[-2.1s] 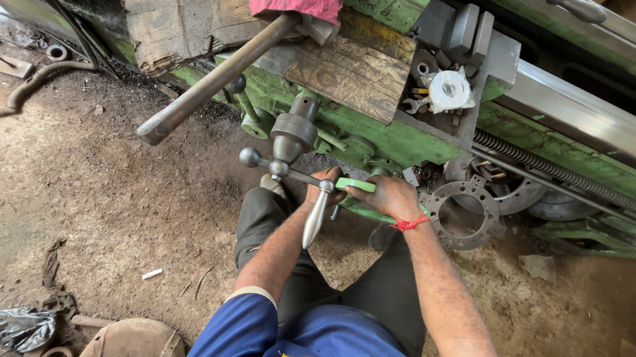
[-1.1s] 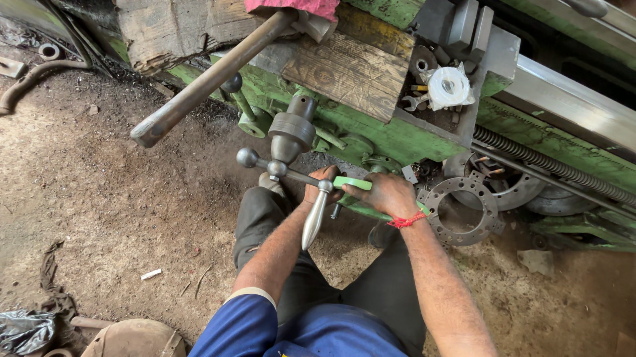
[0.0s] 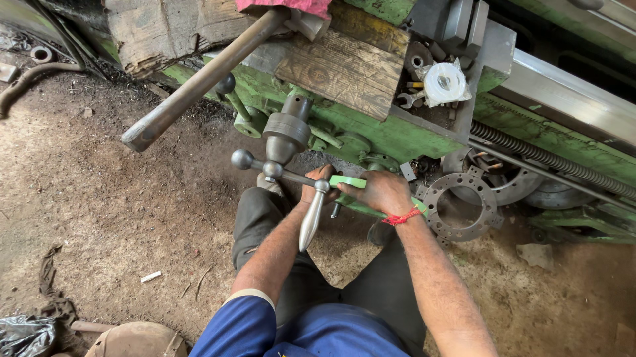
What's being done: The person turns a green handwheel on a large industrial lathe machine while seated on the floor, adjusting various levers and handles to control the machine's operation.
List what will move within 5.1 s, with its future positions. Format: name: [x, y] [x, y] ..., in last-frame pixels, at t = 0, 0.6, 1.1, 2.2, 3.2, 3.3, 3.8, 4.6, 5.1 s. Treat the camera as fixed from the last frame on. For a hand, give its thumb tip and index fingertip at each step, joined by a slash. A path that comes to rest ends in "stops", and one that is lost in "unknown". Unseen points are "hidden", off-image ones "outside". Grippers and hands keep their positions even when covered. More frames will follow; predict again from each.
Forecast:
green lathe handwheel: [371, 194] [371, 193] [370, 193] [371, 194] [370, 197] [371, 197] [373, 198] [382, 200] [355, 197]
left hand: [341, 181]/[331, 176] [341, 179]/[330, 177] [340, 179]/[330, 177] [338, 180]/[329, 177] [336, 177]/[325, 178] [336, 176]/[325, 178] [337, 178]/[327, 178] [342, 191]/[341, 179] [322, 183]/[319, 167]
right hand: [339, 190]/[366, 187] [338, 190]/[368, 186] [337, 190]/[368, 188] [336, 190]/[367, 187] [332, 190]/[363, 192] [332, 190]/[363, 192] [332, 190]/[357, 192] [337, 189]/[357, 183] [366, 208]/[370, 193]

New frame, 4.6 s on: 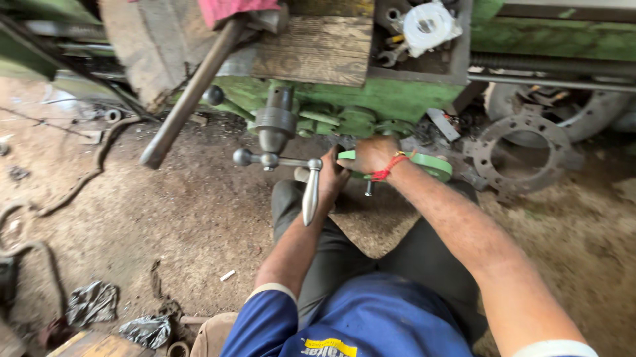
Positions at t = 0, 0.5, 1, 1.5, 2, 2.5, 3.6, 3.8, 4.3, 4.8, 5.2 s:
green lathe handwheel: [391, 165] [366, 168] [369, 165] [376, 161] [372, 156] [371, 159] [364, 157] [364, 162] [361, 167] [368, 170] [368, 168]
left hand: [350, 165]/[346, 154] [336, 163]/[329, 148] [351, 164]/[324, 145] [359, 155]/[336, 137] [356, 156]/[338, 140] [356, 156]/[339, 146] [342, 153]/[329, 141] [343, 157]/[333, 143] [344, 162]/[333, 142] [348, 165]/[337, 140] [347, 163]/[335, 137]
right hand: [340, 163]/[363, 153] [370, 174]/[377, 161] [375, 165]/[382, 155] [380, 165]/[390, 141] [390, 161]/[401, 156] [384, 161]/[399, 162] [375, 156]/[386, 147] [374, 161]/[386, 149] [372, 166]/[392, 150] [377, 164]/[393, 153] [376, 164]/[401, 147]

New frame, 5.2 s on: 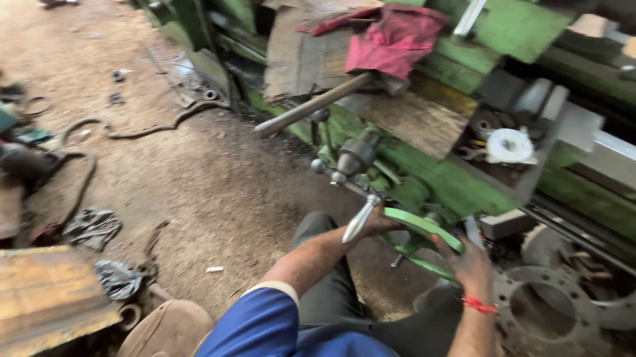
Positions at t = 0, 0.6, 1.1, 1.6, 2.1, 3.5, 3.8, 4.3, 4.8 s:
left hand: [407, 227]/[405, 202] [407, 226]/[400, 195] [408, 228]/[411, 210] [412, 231]/[418, 217] [411, 230]/[414, 217] [411, 233]/[412, 219] [406, 235]/[396, 216] [412, 233]/[406, 226] [411, 235]/[404, 228]

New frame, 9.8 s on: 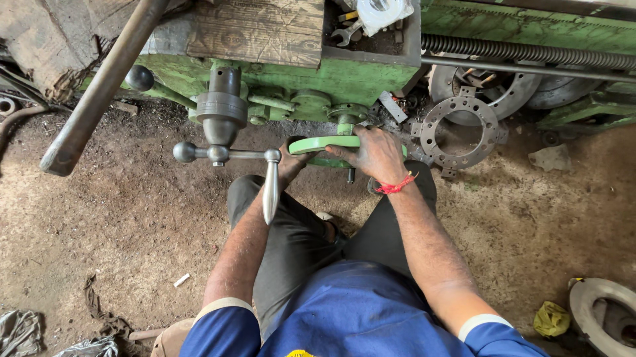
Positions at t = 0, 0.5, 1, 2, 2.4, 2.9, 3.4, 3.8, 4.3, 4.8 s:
left hand: [316, 150]/[314, 142] [313, 152]/[311, 141] [315, 153]/[311, 150] [317, 158]/[310, 152] stops
right hand: [327, 154]/[356, 138] [326, 154]/[355, 141] [322, 156]/[350, 142] [316, 161]/[346, 148] [316, 162]/[345, 147] [311, 163]/[344, 146] [313, 162]/[344, 147] [313, 164]/[347, 150] [312, 165]/[346, 153] [311, 166]/[345, 155]

